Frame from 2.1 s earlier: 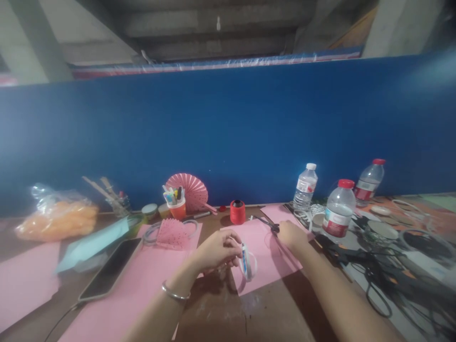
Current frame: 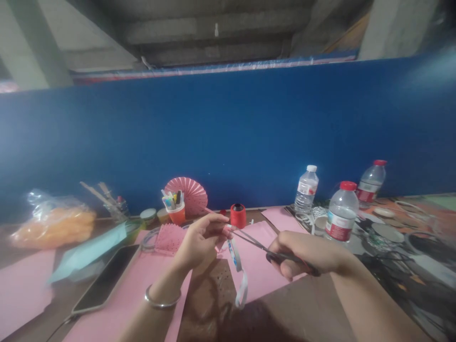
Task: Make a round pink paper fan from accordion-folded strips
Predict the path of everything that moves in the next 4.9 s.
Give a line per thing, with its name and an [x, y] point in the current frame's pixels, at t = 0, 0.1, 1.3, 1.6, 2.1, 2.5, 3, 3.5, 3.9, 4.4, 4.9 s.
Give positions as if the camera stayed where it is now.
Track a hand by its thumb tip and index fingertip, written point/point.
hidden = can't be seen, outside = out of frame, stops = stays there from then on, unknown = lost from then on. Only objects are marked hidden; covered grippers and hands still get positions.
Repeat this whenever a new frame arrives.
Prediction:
black-handled scissors: [269, 252] [272, 250] [275, 251] [272, 251] [268, 251] [256, 248] [244, 249] [241, 246] stops
thin roll of double-sided tape: [235, 256] [235, 256] [232, 260] [237, 261] [232, 259] [228, 254] [233, 260] [226, 260] [225, 260] [227, 261] [231, 265]
accordion-folded pink paper strip: [221, 242] [222, 243] [222, 244] [222, 244] [221, 244] [218, 237] [219, 233] [221, 234] [222, 234] [223, 232] [226, 232]
left hand: [227, 237]/[226, 222] [225, 238]/[225, 222] [225, 239]/[227, 223] [225, 241]/[227, 225] [227, 240]/[222, 230] [222, 228]/[218, 223] [223, 232]/[217, 228] [226, 232]/[220, 229] stops
right hand: [277, 277]/[291, 276] [280, 276]/[292, 274] [283, 263]/[288, 270] [288, 267]/[298, 276] [271, 277]/[292, 275] [259, 272]/[275, 273] [241, 272]/[259, 282] [232, 272]/[253, 280] [233, 270]/[250, 280] [236, 264]/[250, 278] [245, 262]/[252, 278]

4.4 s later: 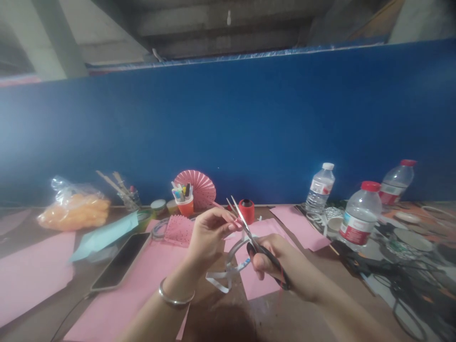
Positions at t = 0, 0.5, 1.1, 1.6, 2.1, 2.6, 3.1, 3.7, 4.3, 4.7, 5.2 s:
black-handled scissors: [252, 241] [254, 240] [254, 240] [253, 239] [260, 220] [278, 221] [283, 228] stops
thin roll of double-sided tape: [240, 256] [244, 260] [244, 258] [244, 257] [245, 253] [239, 242] stops
accordion-folded pink paper strip: [235, 226] [238, 226] [237, 224] [237, 223] [229, 218] [223, 220] [237, 236] [244, 230] [248, 229] [267, 265] [256, 238]
left hand: [239, 225]/[233, 223] [240, 226]/[234, 223] [240, 224]/[235, 222] [240, 224]/[233, 223] [234, 217]/[229, 215] [229, 219]/[225, 212] [233, 231]/[231, 216] [237, 221]/[237, 224] [244, 224]/[241, 211] [249, 229]/[244, 223] [247, 223]/[248, 224]
right hand: [249, 259]/[262, 274] [259, 258]/[264, 274] [256, 256]/[268, 274] [254, 253]/[268, 272] [255, 222]/[257, 241] [273, 234]/[277, 232] [237, 240]/[232, 241] [245, 233]/[255, 243] [248, 225]/[249, 241] [259, 232]/[250, 230] [258, 232]/[250, 228]

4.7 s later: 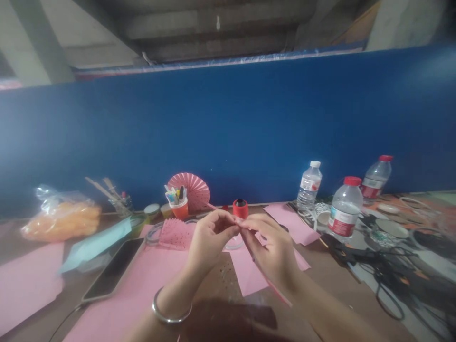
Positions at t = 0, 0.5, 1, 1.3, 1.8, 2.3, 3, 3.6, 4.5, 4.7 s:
accordion-folded pink paper strip: [256, 260] [247, 235] [244, 229] [245, 231] [245, 245] [236, 243] [230, 241] [233, 242] stops
left hand: [240, 227]/[235, 222] [238, 222]/[239, 223] [239, 231]/[244, 231] [240, 235]/[245, 233] [236, 229]/[242, 235] [225, 221]/[230, 225] stops
right hand: [249, 230]/[240, 228] [248, 230]/[240, 226] [248, 229]/[242, 230] [249, 230]/[244, 233] [249, 230]/[244, 234] [235, 220]/[231, 224] [236, 220]/[232, 225] [236, 222]/[232, 227] [236, 222]/[233, 227] [231, 222]/[229, 224]

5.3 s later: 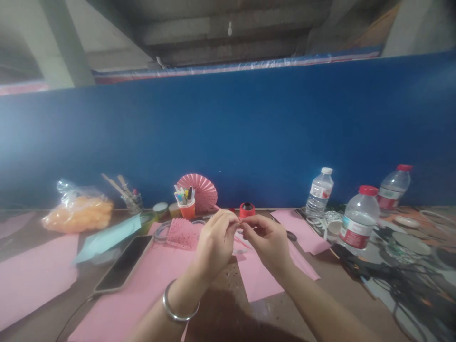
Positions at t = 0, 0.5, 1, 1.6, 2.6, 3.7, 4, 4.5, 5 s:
accordion-folded pink paper strip: [242, 241] [250, 241] [229, 223] [211, 217] [236, 225] [243, 225] [243, 228] [241, 226] [247, 222]
white tape backing strip: hidden [242, 221] [239, 228] [259, 211] [292, 245] stops
left hand: [236, 223]/[241, 227] [227, 211]/[228, 213] [203, 210]/[204, 208] [189, 215]/[186, 213] [209, 214]/[208, 214] [241, 228]/[239, 224] [241, 232]/[239, 228] [241, 229]/[238, 227] [241, 224]/[238, 212]
right hand: [243, 225]/[240, 225] [249, 217]/[249, 221] [256, 212]/[258, 219] [299, 196]/[300, 199] [237, 231]/[236, 228] [246, 226]/[245, 222] [245, 227]/[243, 222] [244, 228]/[244, 221] [251, 222]/[251, 218]

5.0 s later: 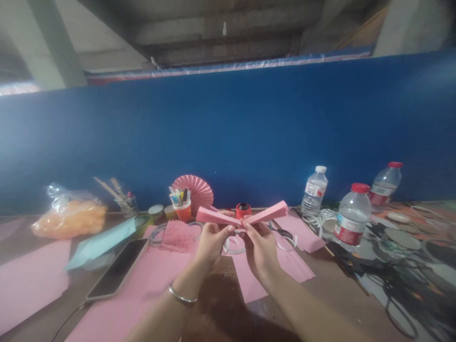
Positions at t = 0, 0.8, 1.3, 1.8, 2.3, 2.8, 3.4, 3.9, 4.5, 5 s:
left hand: [235, 226]/[232, 214] [234, 223]/[231, 216] [233, 224]/[228, 219] [238, 228]/[236, 220] [241, 231]/[240, 224] [241, 231]/[241, 223] [238, 227]/[236, 219] [239, 228]/[239, 219] [233, 232]/[230, 228] [229, 220]/[226, 215]
right hand: [245, 223]/[246, 219] [242, 226]/[243, 222] [240, 227]/[242, 222] [246, 223]/[246, 216] [245, 223]/[246, 217] [243, 223]/[245, 219] [241, 224]/[239, 218] [242, 223]/[240, 220] [247, 220]/[247, 222] [240, 232]/[246, 217]

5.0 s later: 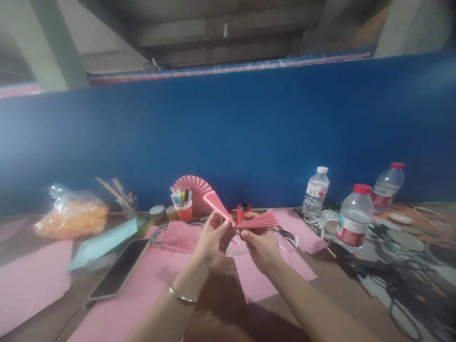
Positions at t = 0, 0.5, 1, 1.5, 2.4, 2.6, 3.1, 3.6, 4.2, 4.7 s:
accordion-folded pink paper strip: [236, 226] [236, 226] [224, 218] [223, 218] [232, 224] [233, 225] [232, 224] [234, 227] [236, 231] [237, 231]
left hand: [231, 221]/[228, 216] [237, 224]/[229, 213] [225, 217]/[218, 209] [224, 219]/[218, 211] [231, 222]/[225, 218] [234, 225]/[227, 218] [232, 223]/[225, 216] [236, 226]/[228, 219] [238, 238]/[236, 232] [236, 232]/[233, 224]
right hand: [242, 232]/[248, 217] [249, 221]/[250, 217] [259, 213]/[262, 204] [262, 212]/[261, 213] [241, 227]/[243, 234] [240, 228]/[242, 233] [242, 227]/[243, 232] [241, 226]/[238, 224] stops

